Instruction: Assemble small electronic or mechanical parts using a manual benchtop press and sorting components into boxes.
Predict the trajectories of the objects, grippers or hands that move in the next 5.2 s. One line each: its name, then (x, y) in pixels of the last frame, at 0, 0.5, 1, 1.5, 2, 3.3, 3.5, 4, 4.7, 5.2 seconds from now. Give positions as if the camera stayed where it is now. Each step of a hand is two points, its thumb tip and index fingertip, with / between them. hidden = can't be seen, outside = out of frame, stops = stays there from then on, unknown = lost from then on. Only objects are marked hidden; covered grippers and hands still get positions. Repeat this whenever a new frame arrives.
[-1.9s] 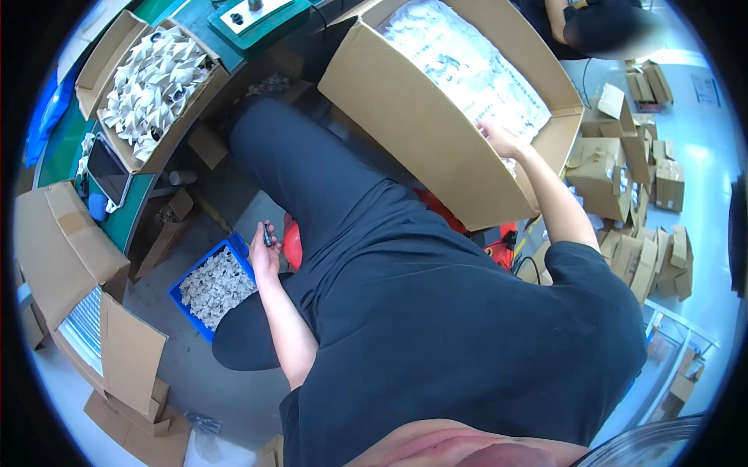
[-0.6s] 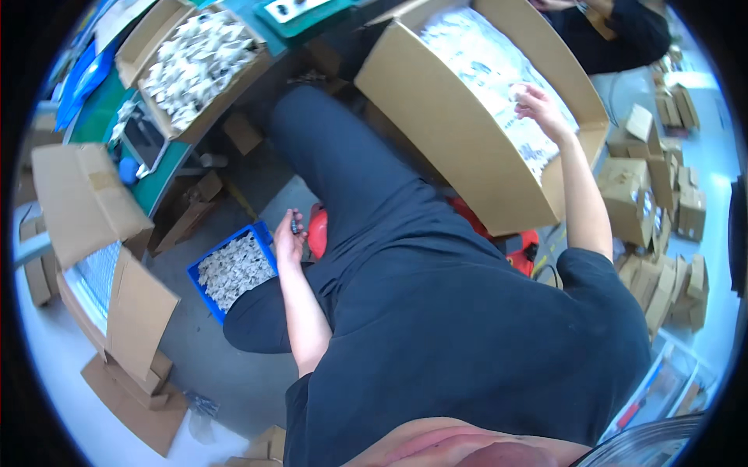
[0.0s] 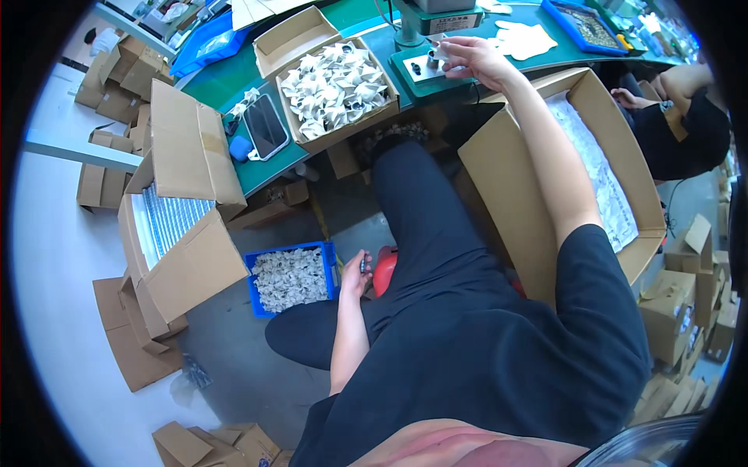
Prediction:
white plastic impeller: (439, 54) (434, 57) (442, 58) (440, 57) (433, 52) (391, 86) (343, 64) hidden hidden hidden
handful of small metal rings: (363, 265) (366, 262) (368, 259) (366, 267) (367, 266) hidden hidden hidden (382, 256) (377, 257)
left hand: (361, 251)/(368, 253) (364, 249)/(370, 251) (366, 246)/(372, 249) (364, 256)/(370, 259) (364, 253)/(370, 257) (368, 247)/(375, 251) (373, 248)/(378, 253) (369, 250)/(375, 252) (375, 241)/(387, 245) (370, 244)/(385, 246)
right hand: (446, 42)/(438, 42) (420, 54)/(422, 55) (435, 44)/(428, 50) (435, 41)/(441, 55) (449, 16)/(446, 22) (392, 87)/(391, 69) (326, 66)/(324, 48) (329, 77)/(324, 67) (381, 248)/(375, 240) (378, 248)/(371, 242)

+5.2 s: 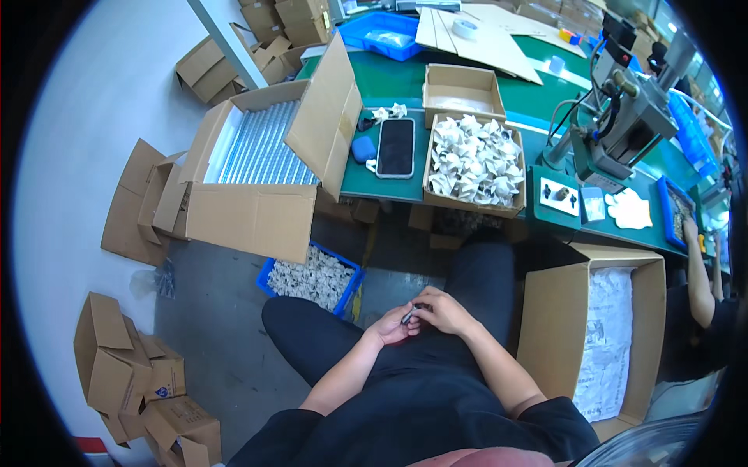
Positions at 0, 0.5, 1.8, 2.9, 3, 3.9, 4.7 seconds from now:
small metal ring: hidden (508, 264) (560, 192) (565, 191) (566, 190) (558, 188) (558, 188)
left hand: (409, 302)/(420, 312) (419, 307)/(428, 315) (419, 306)/(420, 313) (408, 301)/(410, 307) (407, 301)/(410, 307) (382, 308)/(379, 310) (387, 309)/(386, 312)
right hand: (418, 312)/(415, 303) (509, 268)/(512, 259) (556, 189)/(563, 182) (554, 193)/(562, 183) (557, 195)/(564, 184) (582, 337)/(584, 338) (582, 338)/(584, 340)

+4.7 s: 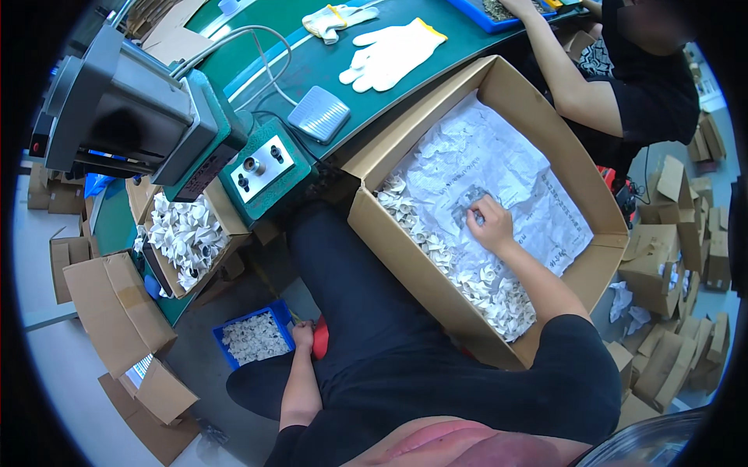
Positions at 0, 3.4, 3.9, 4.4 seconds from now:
left hand: (309, 321)/(312, 323) (315, 303)/(319, 304) stops

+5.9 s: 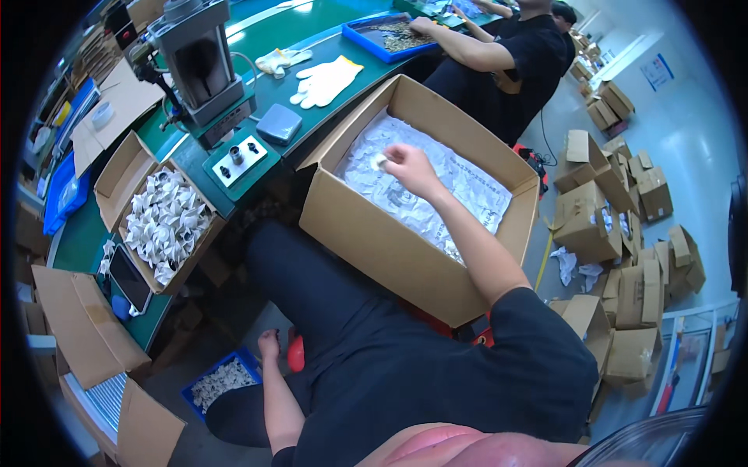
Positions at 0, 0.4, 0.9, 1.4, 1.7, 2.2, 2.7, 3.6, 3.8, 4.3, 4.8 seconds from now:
white plastic impeller: (379, 161) (261, 144) (247, 136) (242, 145) (241, 146) (242, 153) (248, 153) hidden hidden hidden hidden
left hand: (274, 328)/(278, 332) (274, 328)/(278, 331) (275, 331)/(280, 334) (276, 333)/(280, 336) (277, 329)/(282, 334) (270, 326)/(274, 331) (272, 327)/(279, 331) (273, 325)/(279, 325) (269, 320)/(274, 316) (256, 307)/(269, 301) (273, 311)/(283, 307)
right hand: (386, 165)/(386, 161) (264, 149)/(264, 137) (246, 144)/(242, 129) (242, 152)/(232, 144) (246, 148)/(236, 141) (246, 119)/(245, 105) (243, 161)/(241, 144) (169, 202)/(160, 186) (208, 262)/(201, 255) (269, 314)/(260, 308) (244, 152)/(248, 144)

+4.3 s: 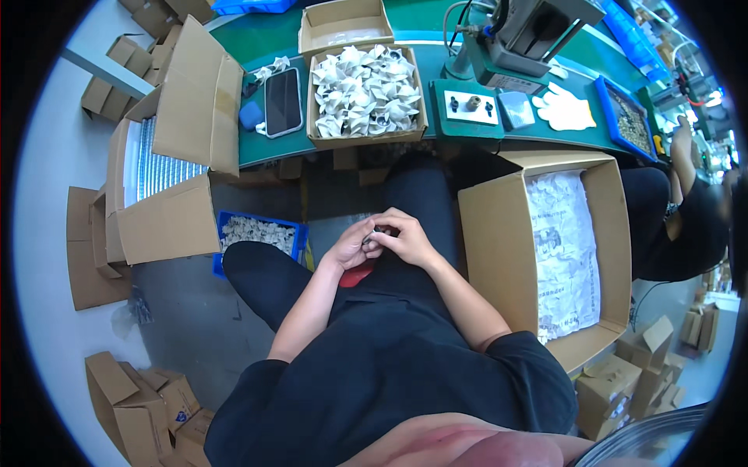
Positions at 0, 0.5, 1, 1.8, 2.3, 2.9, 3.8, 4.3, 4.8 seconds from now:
white plastic impeller: hidden hidden hidden hidden hidden (539, 304) (484, 101) (479, 102) (478, 101)
handful of small metal rings: (367, 241) (368, 240) hidden hidden hidden hidden hidden (374, 191) (345, 200)
left hand: (369, 218)/(382, 223) (368, 229)/(378, 234) (369, 241)/(371, 246) (365, 242)/(366, 245) (350, 243)/(349, 249) (396, 249)/(395, 255) (432, 226)/(434, 230) (388, 186)/(396, 186) (249, 292)/(261, 276)
right hand: (375, 234)/(372, 223) (478, 104)/(485, 100) (477, 98)/(484, 90) (553, 175)/(555, 169) (525, 311)/(529, 306) (534, 309)/(538, 302) (480, 103)/(477, 99) (494, 88)/(487, 93) (491, 84)/(488, 91)

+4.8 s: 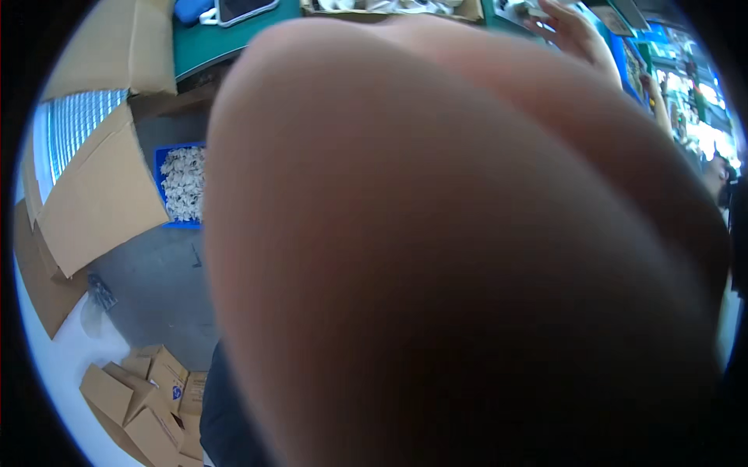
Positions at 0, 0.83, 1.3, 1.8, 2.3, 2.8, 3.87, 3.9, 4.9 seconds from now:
white plastic impeller: (532, 5) (524, 2) (527, 3) (524, 3) (524, 3) (524, 3) (524, 3) (524, 3) outside
handful of small metal rings: (334, 104) (265, 137) (308, 76) hidden hidden hidden hidden hidden hidden
left hand: (356, 398)/(393, 365) (303, 120)/(305, 118) (323, 69)/(321, 67) (345, 55)/(336, 57) (316, 56)/(303, 42) (331, 57)/(318, 49) (307, 58)/(300, 44) (307, 58)/(299, 44) (314, 52)/(311, 30)
right hand: outside outside outside (587, 55)/(575, 54) (518, 237)/(515, 231) (552, 13)/(556, 8) (545, 3)/outside (538, 9)/outside outside

